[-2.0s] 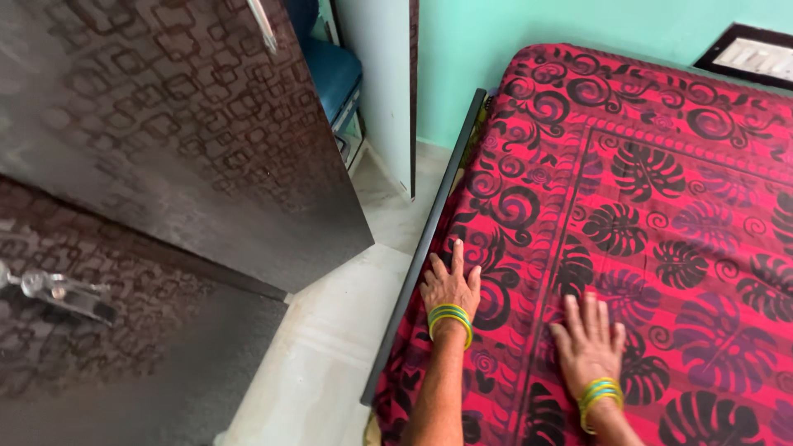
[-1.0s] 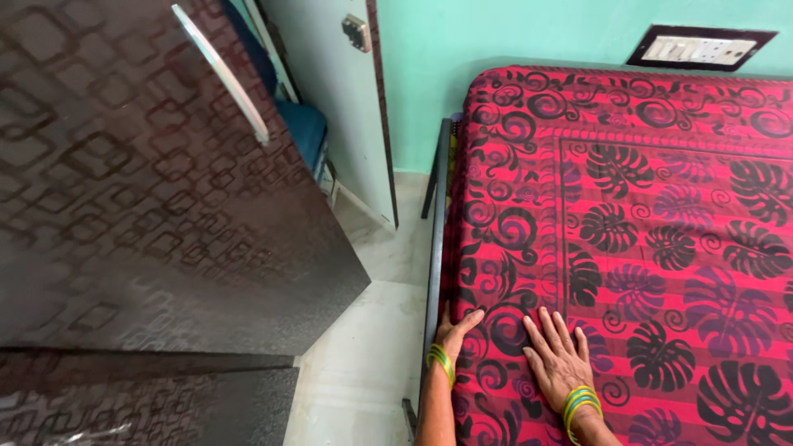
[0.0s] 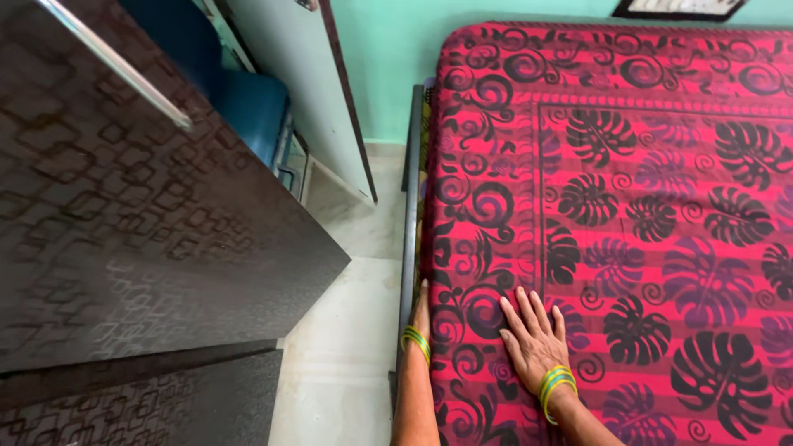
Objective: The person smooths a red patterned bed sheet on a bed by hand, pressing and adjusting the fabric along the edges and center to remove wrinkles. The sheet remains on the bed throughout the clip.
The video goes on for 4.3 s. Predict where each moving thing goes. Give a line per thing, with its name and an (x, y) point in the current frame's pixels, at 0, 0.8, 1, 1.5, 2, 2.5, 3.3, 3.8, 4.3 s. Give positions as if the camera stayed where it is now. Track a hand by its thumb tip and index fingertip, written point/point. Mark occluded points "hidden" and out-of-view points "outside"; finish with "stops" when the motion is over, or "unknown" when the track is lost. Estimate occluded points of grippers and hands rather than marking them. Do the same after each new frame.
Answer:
red leaf-patterned bed sheet: (632, 242) (681, 273) (702, 278) (741, 286) (725, 285) (659, 280) (614, 292) (603, 280) (664, 295)
left hand: (423, 284)/(431, 282) (409, 319)/(422, 320) (405, 314)/(412, 317) (505, 275)/(507, 238) (491, 265)/(493, 228) (492, 273)/(491, 236) (480, 397)/(507, 365) stops
right hand: (505, 334)/(505, 298) (502, 341)/(506, 307) (501, 339)/(505, 304) (490, 331)/(496, 297) (490, 305)/(503, 277) (496, 334)/(514, 305) outside (384, 442)/(383, 422) outside

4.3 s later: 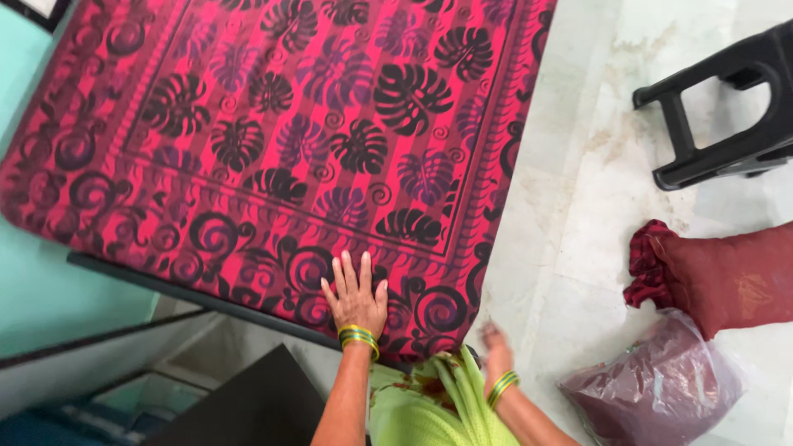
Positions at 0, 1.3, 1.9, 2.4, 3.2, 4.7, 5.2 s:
red leaf-patterned bed sheet: (322, 111) (329, 5) (334, 4) (327, 30) (336, 38) outside outside
left hand: (384, 282)/(364, 253) (312, 224)/(287, 197) (305, 225)/(278, 200) (314, 231)/(288, 206) (305, 234)/(282, 207) (344, 187)/(342, 153) (351, 184)/(346, 150)
right hand: (488, 328)/(485, 322) (331, 244)/(325, 221) (328, 198)/(319, 169) (338, 259)/(323, 233) (359, 249)/(361, 218) (417, 202)/(429, 176) (513, 189)/(530, 197)

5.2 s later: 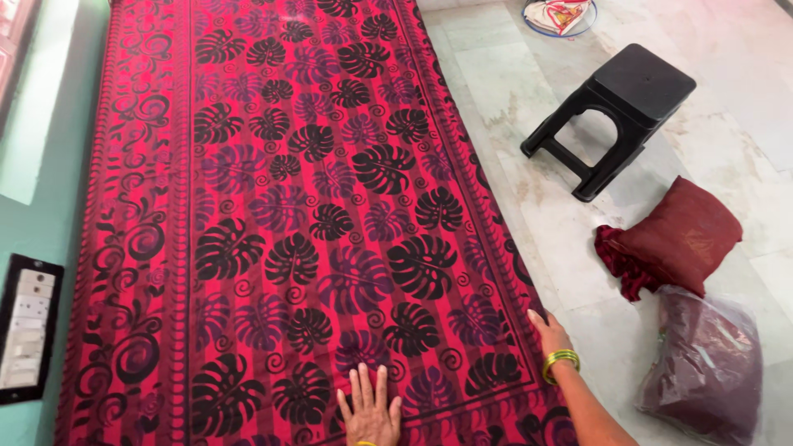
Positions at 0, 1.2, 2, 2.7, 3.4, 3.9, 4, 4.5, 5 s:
red leaf-patterned bed sheet: (310, 217) (319, 221) (312, 211) (317, 214) (320, 213) (328, 221) (326, 227) (324, 257) (313, 263)
left hand: (399, 397)/(380, 367) (544, 326)/(536, 293) (540, 327)/(534, 298) (520, 356)/(515, 319) (527, 337)/(520, 306) (459, 335)/(451, 304) (439, 339)/(429, 308) (320, 403)/(305, 373) outside
right hand: (532, 311)/(542, 306) (526, 314)/(516, 300) (521, 337)/(512, 320) (549, 345)/(548, 333) (543, 324)/(538, 319) (512, 336)/(517, 303) (511, 340)/(516, 307) (341, 396)/(329, 363) (316, 424)/(297, 395)

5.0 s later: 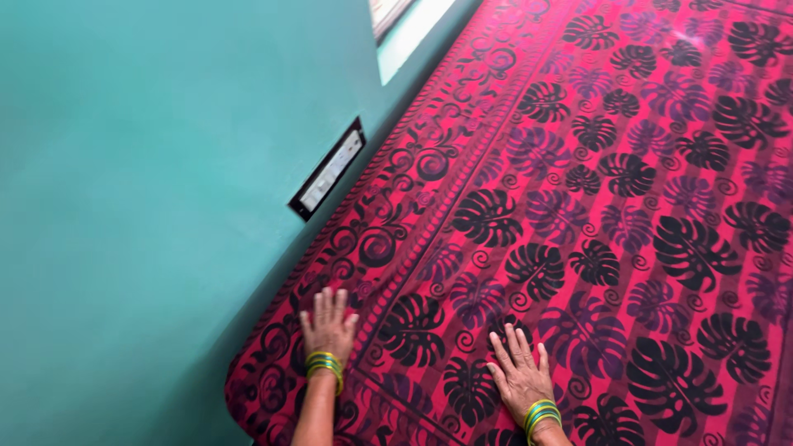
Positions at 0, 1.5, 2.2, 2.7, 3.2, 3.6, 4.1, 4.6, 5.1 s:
red leaf-patterned bed sheet: (582, 242) (522, 309) (566, 351) (580, 320) (605, 264) (626, 258) (630, 243) (621, 235) (635, 258)
left hand: (354, 316)/(340, 289) outside/(317, 419) outside outside outside outside outside/(707, 441) outside/(714, 445) (679, 445)/(655, 403)
right hand: (492, 366)/(494, 333) outside/(327, 442) outside outside outside outside outside outside outside

